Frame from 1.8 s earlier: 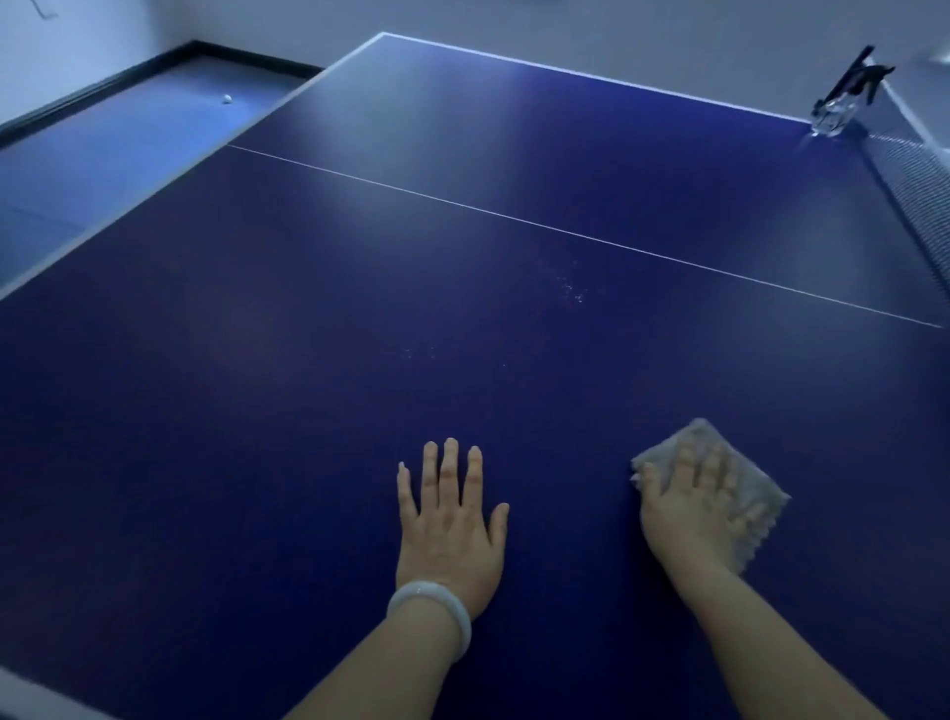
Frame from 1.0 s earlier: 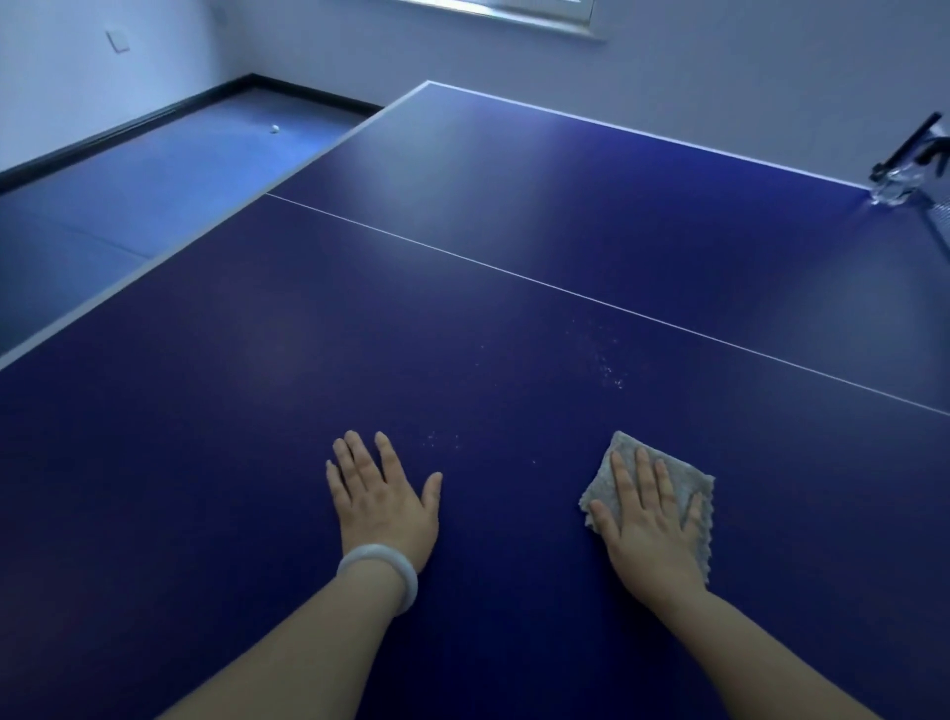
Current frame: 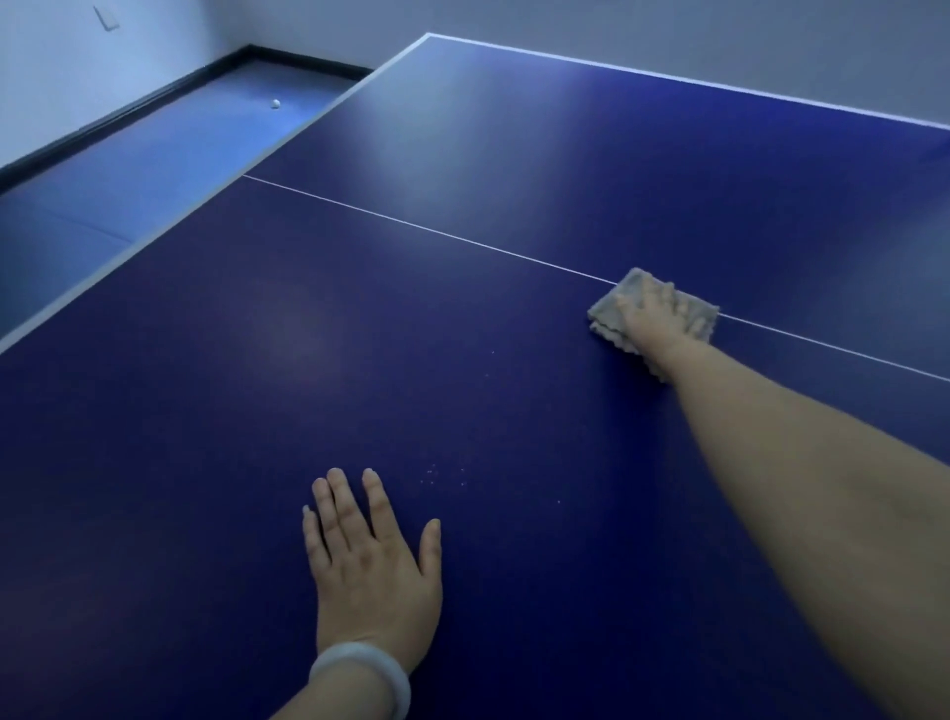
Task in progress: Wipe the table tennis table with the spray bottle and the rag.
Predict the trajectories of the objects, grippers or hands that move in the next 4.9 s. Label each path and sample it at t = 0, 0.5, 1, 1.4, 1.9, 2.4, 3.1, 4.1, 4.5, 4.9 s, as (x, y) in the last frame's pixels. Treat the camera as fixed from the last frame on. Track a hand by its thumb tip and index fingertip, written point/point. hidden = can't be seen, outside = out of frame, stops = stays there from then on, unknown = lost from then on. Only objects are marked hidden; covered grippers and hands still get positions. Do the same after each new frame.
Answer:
gray rag with scalloped edges: (655, 319) (697, 355) (598, 385) (453, 436) (629, 541) (506, 569) (466, 414) (516, 482) (450, 607) (448, 611)
left hand: (426, 523)/(359, 471) (425, 525)/(358, 469) (432, 521)/(359, 467) (428, 526)/(357, 469) (426, 525)/(362, 470) (261, 547)/(240, 470) (257, 543)/(234, 471) (258, 542)/(240, 472) (261, 545)/(242, 474) outside/(88, 656)
right hand: (620, 297)/(650, 281) (652, 339)/(683, 316) (553, 380)/(573, 336) (399, 441)/(422, 384) (569, 509)/(624, 468) (450, 552)/(499, 493) (420, 397)/(462, 358) (464, 475)/(497, 422) (388, 598)/(433, 528) (379, 596)/(429, 527)

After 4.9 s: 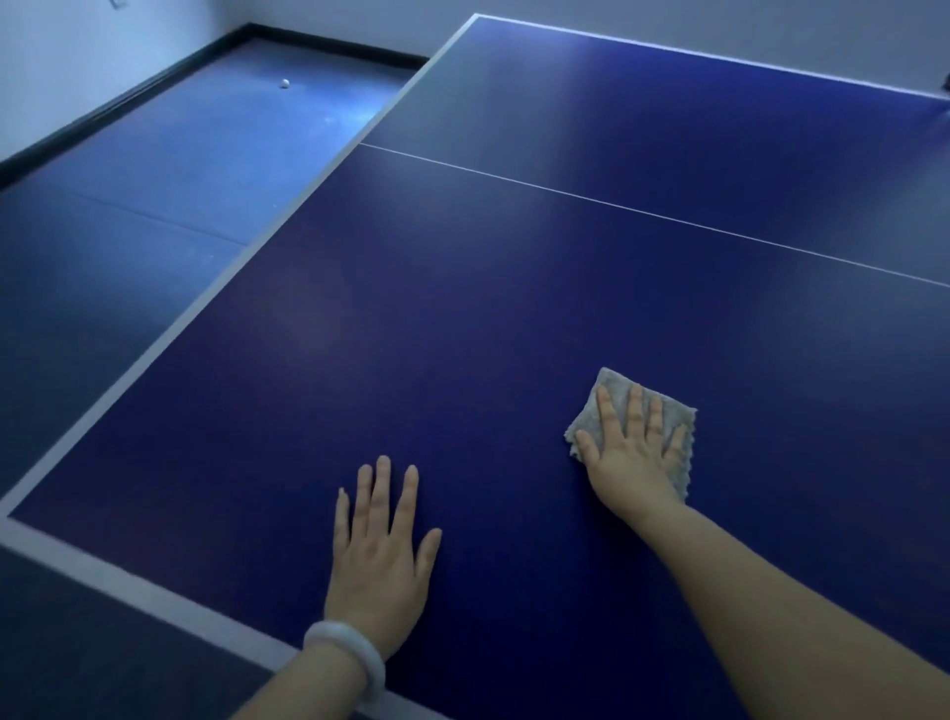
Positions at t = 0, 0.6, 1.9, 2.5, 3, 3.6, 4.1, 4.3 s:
gray rag with scalloped edges: (634, 434) (711, 586) (482, 468) (491, 501) (594, 701) (384, 449) (411, 579) (417, 584)
left hand: (434, 526)/(404, 465) (436, 533)/(407, 472) (304, 542)/(264, 462) (314, 563)/(264, 467) (315, 565)/(270, 466) (228, 575)/(165, 464) (230, 580)/(161, 463) (231, 571)/(173, 462)
right hand: (580, 430)/(607, 384) (651, 562)/(694, 513) (428, 453)/(474, 416) (441, 489)/(475, 445) (539, 653)/(601, 609) (332, 446)/(367, 401) (362, 584)/(395, 516) (359, 569)/(408, 512)

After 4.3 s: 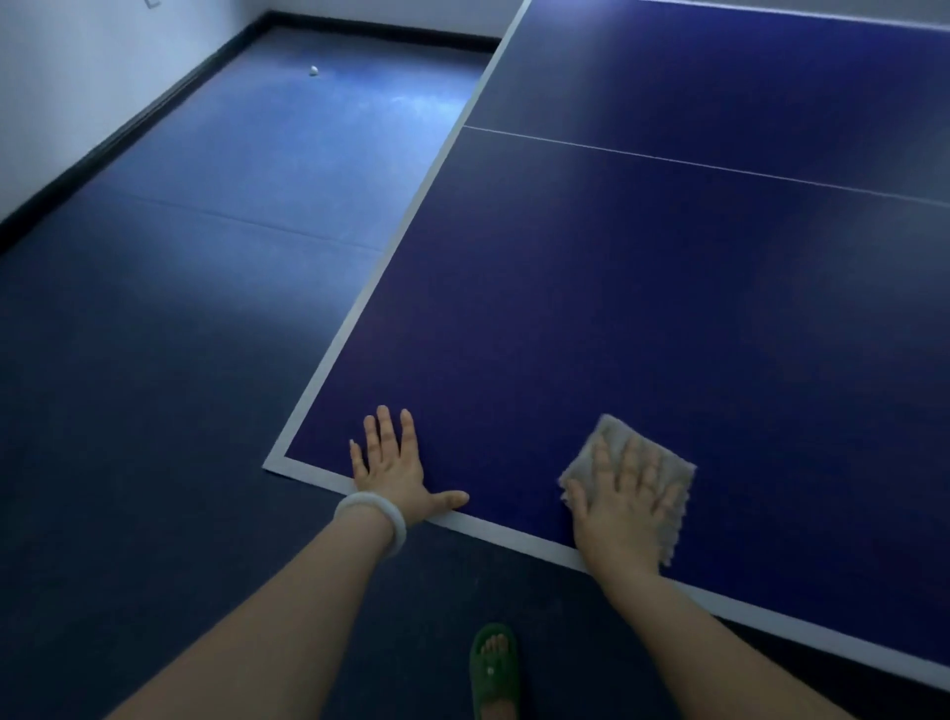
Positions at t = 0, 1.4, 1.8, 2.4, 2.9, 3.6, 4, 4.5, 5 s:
gray rag with scalloped edges: (631, 485) (939, 701) outside outside hidden hidden outside outside outside
left hand: (466, 490)/(399, 409) (688, 569)/(640, 496) outside outside outside outside outside outside outside
right hand: (577, 479)/(609, 433) (921, 703)/(931, 703) outside outside unknown

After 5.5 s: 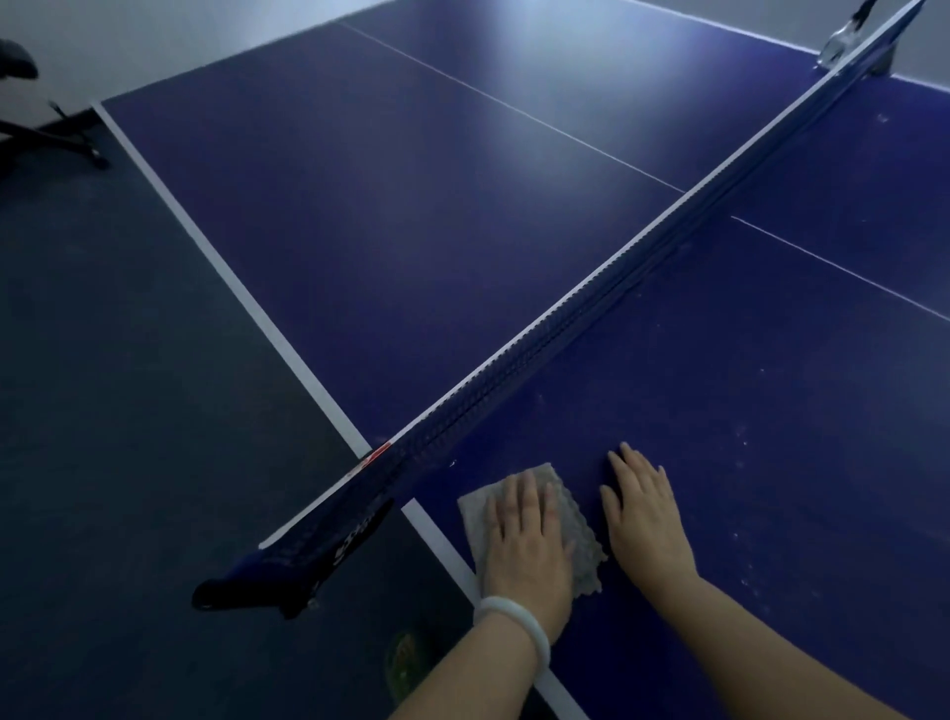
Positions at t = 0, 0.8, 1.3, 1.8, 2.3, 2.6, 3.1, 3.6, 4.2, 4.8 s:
gray rag with scalloped edges: (528, 534) (519, 554) (533, 601) (568, 561) (512, 443) (578, 448) (590, 439) (559, 401) (605, 367) (612, 463)
left hand: (566, 529)/(543, 470) (549, 571)/(547, 504) (564, 627)/(568, 551) (607, 577)/(594, 506) (538, 441)/(522, 398) (607, 462)/(616, 414) (623, 456)/(630, 406) (584, 406)/(578, 364) (629, 377)/(627, 337) (641, 484)/(639, 440)
right hand: (607, 486)/(614, 448) (601, 493)/(617, 454) (603, 491)/(618, 451) (638, 475)/(642, 444) (651, 457)/(663, 428) (651, 456)/(666, 426) (644, 458)/(663, 426) (830, 449)/(859, 437) stops

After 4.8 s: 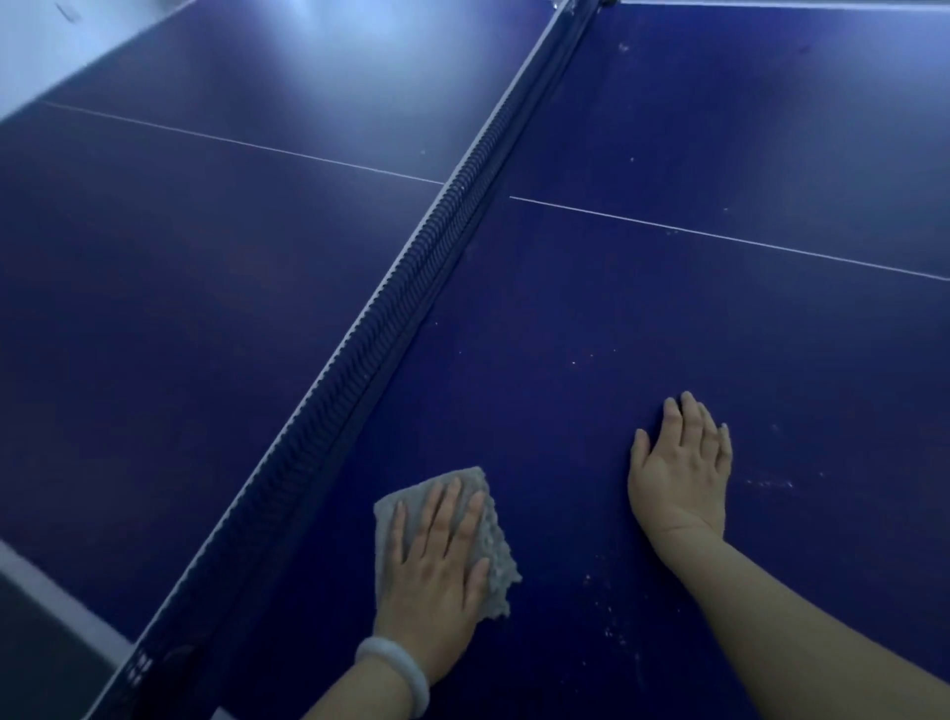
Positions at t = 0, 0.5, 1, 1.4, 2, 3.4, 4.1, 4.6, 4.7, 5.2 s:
gray rag with scalloped edges: (442, 549) (429, 441) (482, 319) (467, 308) (545, 256) (498, 317) (507, 381) (552, 454) (552, 454) (597, 418)
left hand: (478, 562)/(469, 503) (460, 436)/(437, 388) (510, 318)/(504, 278) (490, 305)/(487, 266) (572, 260)/(576, 228) (524, 316)/(527, 279) (539, 379)/(530, 334) (464, 435)/(442, 382) (463, 469)/(434, 408) (485, 505)/(443, 423)
right hand: (646, 432)/(678, 401) (628, 372)/(675, 350) (624, 369)/(671, 348) (628, 369)/(672, 350) (625, 365)/(667, 344) (628, 364)/(671, 347) (628, 366)/(670, 349) (626, 368)/(667, 350) (624, 369)/(660, 349) (577, 421)/(583, 377)

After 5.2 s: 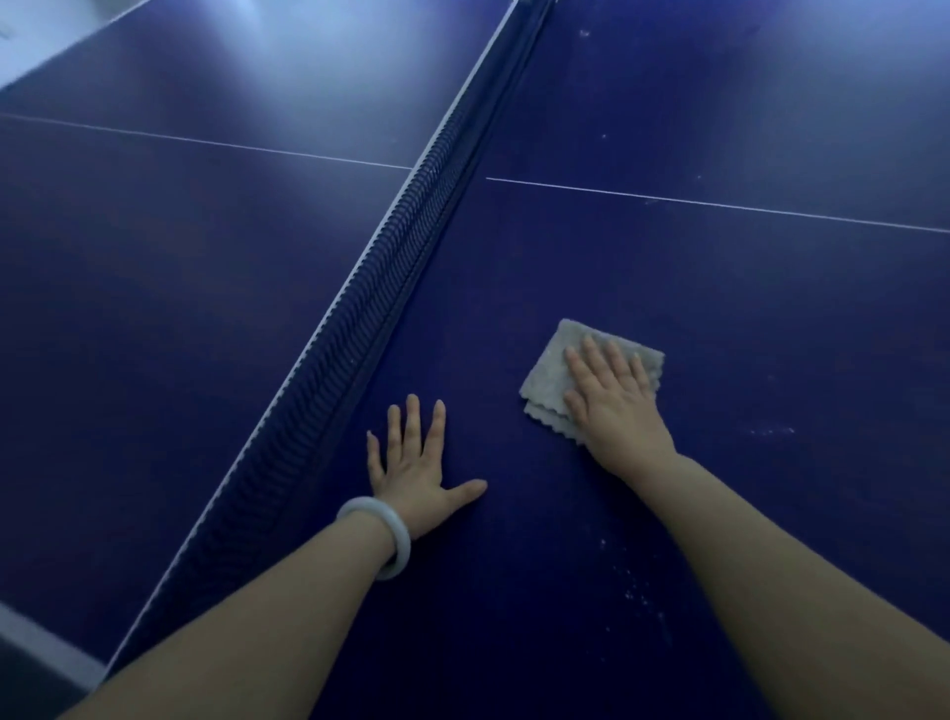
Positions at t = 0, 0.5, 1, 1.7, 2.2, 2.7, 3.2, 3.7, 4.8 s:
gray rag with scalloped edges: (594, 383) (650, 412) (634, 504) (481, 653) (504, 708) outside outside outside (765, 618)
left hand: (487, 483)/(436, 401) (484, 483)/(437, 401) (471, 468)/(437, 403) (393, 582)/(372, 515) (397, 580)/(374, 513) (403, 575)/(382, 508) (558, 657)/(509, 577) (563, 672)/(512, 581) (559, 656)/(507, 582)
right hand: (574, 388)/(577, 343) (618, 412)/(627, 366) (589, 500)/(598, 456) (411, 685)/(428, 601) outside/(453, 645) outside outside outside/(887, 717) (702, 597)/(738, 537)

